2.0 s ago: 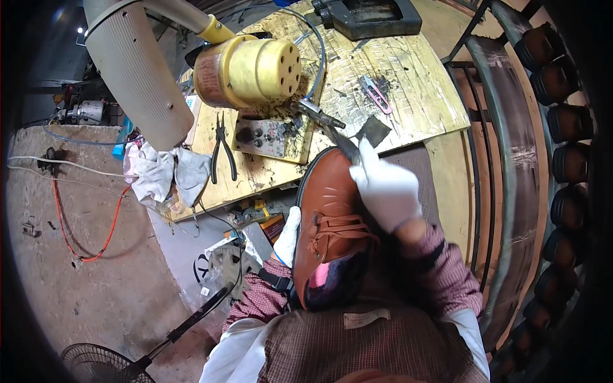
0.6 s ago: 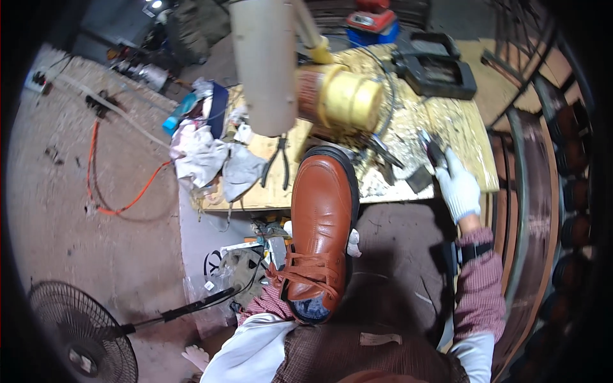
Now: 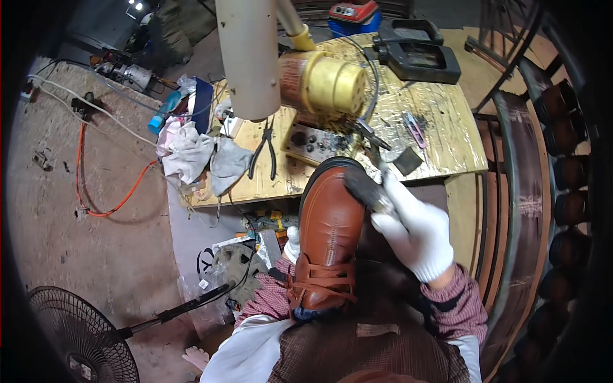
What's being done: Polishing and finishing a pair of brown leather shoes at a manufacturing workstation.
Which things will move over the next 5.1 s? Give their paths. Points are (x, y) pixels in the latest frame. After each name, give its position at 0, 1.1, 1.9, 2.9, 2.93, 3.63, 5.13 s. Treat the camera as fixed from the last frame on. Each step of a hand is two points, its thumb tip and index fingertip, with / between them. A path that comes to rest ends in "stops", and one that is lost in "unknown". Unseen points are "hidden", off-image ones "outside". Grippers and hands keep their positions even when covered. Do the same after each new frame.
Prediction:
small dark polishing brush: (370, 192) (435, 145) hidden (415, 132) stops
brown leather shoe: (329, 237) (302, 223) hidden hidden hidden hidden hidden
brown leather shoe: hidden hidden hidden hidden hidden (300, 164) (251, 113)
left hand: (295, 230)/(330, 220) (279, 218)/(314, 206) (503, 264)/(519, 180) (395, 261)/(419, 211) (404, 269)/(428, 213) (277, 170)/(296, 155) (225, 114)/(208, 130)
right hand: (380, 225)/(391, 181) (437, 172)/(446, 149) unknown

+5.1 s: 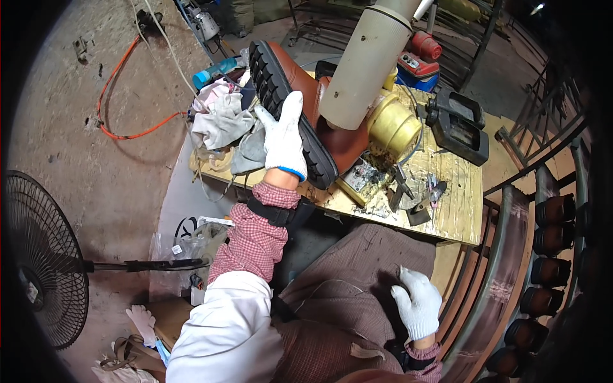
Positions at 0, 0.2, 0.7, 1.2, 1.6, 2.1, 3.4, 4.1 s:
brown leather shoe: (311, 115) (303, 132) (283, 155) (309, 216) (327, 206) (351, 271) (391, 248) hidden
left hand: (293, 104)/(261, 109) (281, 121)/(260, 120) (255, 151)/(249, 145) (267, 203)/(313, 195) (288, 199)/(316, 195) (320, 248)/(344, 246) (348, 211)/(377, 215) (430, 246)/(450, 234)
right hand: (393, 288)/(402, 272) (381, 258)/(388, 234) (379, 300)/(383, 296) (403, 308)/(405, 302) (396, 301)/(399, 294) (380, 248)/(409, 202) (379, 335)/(385, 321) unknown

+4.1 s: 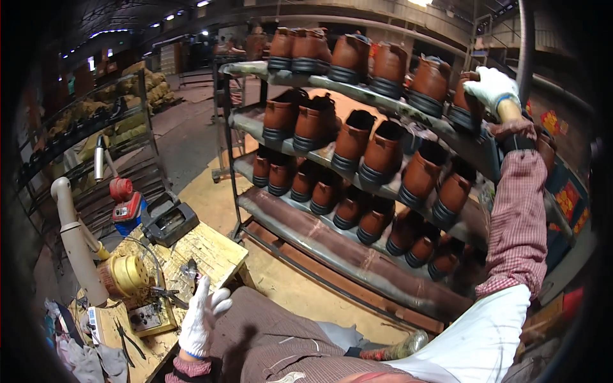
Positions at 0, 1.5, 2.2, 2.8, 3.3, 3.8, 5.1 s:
brown leather shoe: (429, 85) (141, 354) (102, 324) (111, 331) (104, 345) (172, 358) (438, 77)
left hand: (193, 298)/(205, 278) (134, 371)/(137, 342) (109, 340)/(96, 337) (100, 334)/(96, 343) (94, 365)/(97, 353) (159, 376)/(164, 353) (166, 318)/(169, 305)
right hand: (466, 83)/(480, 71) (256, 337)/(245, 322) (264, 330)/(254, 317) (175, 333)/(151, 321) (254, 339)/(248, 334) (259, 331)/(247, 322) (381, 45)/(390, 35)

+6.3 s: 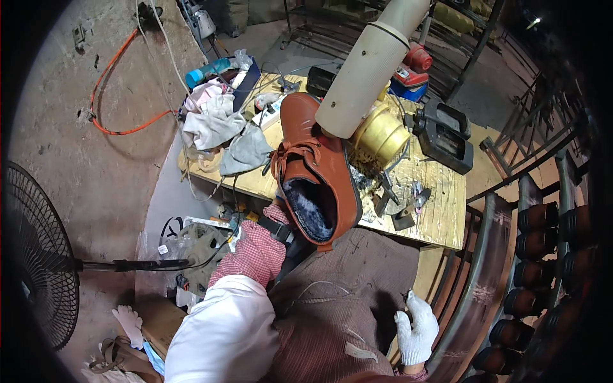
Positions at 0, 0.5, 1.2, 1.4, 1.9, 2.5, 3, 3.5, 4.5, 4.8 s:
brown leather shoe: (314, 172) (317, 202) (294, 128) (298, 116) (279, 178) (319, 209) (498, 241) hidden hidden hidden
brown leather shoe: hidden hidden hidden hidden hidden hidden hidden hidden (323, 229) (313, 184)
left hand: (280, 157)/(311, 150) (272, 187)/(311, 182) (282, 132)/(251, 125) (292, 107)/(255, 111) (238, 171)/(263, 159) (285, 204)/(309, 199) (413, 263)/(437, 228) (377, 217)/(381, 219) (289, 201)/(326, 201) (278, 173)/(310, 166)
right hand: (396, 313)/(410, 298) (405, 299)/(411, 282) (420, 342)/(428, 325) (406, 313)/(411, 287) (385, 313)/(393, 291) (367, 317)/(379, 288) (469, 366)/(495, 352) unknown

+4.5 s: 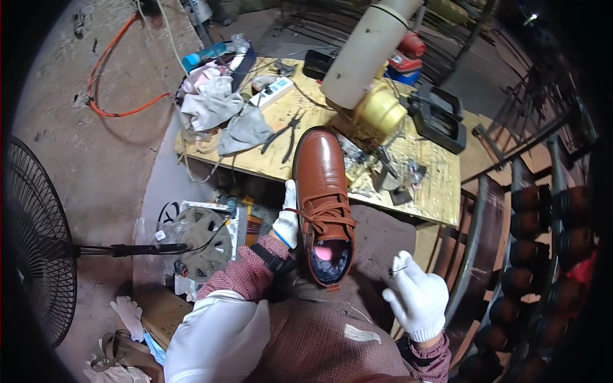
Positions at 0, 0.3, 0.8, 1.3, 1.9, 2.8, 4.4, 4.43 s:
small dark polishing brush: (418, 175) (418, 175) (418, 175) (418, 175) (418, 175) (420, 173) (401, 243) (405, 236)
brown leather shoe: (323, 206) (315, 155) (315, 181) (316, 137) (305, 103) (329, 184) (362, 248) (363, 248)
left hand: (290, 177)/(326, 178) (277, 151)/(309, 145) (270, 177)/(305, 169) (274, 134)/(283, 126) (283, 82)/(256, 91) (272, 188)/(300, 177) (311, 214)/(327, 224) (312, 214)/(327, 224)
right hand: (385, 295)/(394, 261) (394, 288)/(405, 264) (391, 282)/(400, 262) (392, 290)/(402, 271) (378, 224)/(382, 196) (400, 187)/(424, 166) (402, 261)/(400, 265) (404, 259)/(403, 262)

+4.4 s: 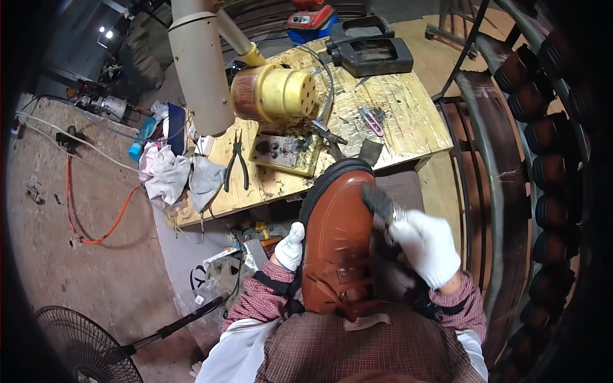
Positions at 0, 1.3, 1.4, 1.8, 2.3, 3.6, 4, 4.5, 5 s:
small dark polishing brush: (380, 204) (378, 58) (367, 48) (390, 154) (401, 195) (414, 192) (404, 219) (397, 203) (378, 200)
brown leather shoe: (340, 239) (346, 232) (347, 233) (349, 236) (352, 244) (363, 249) stops
left hand: (290, 224)/(320, 218) (310, 210)/(331, 215) (309, 211)/(330, 213) (303, 218)/(336, 212) (301, 223)/(337, 215) (319, 223)/(341, 216) (315, 225)/(339, 215) (321, 219)/(343, 213) (330, 219)/(352, 210)
right hand: (392, 229)/(394, 231) (384, 54)/(392, 55) (376, 45)/(387, 45) (414, 161)/(411, 170) (425, 221)/(423, 218) (431, 221)/(426, 220) (419, 234)/(416, 235) (409, 231)/(407, 234) (396, 229)/(404, 220)

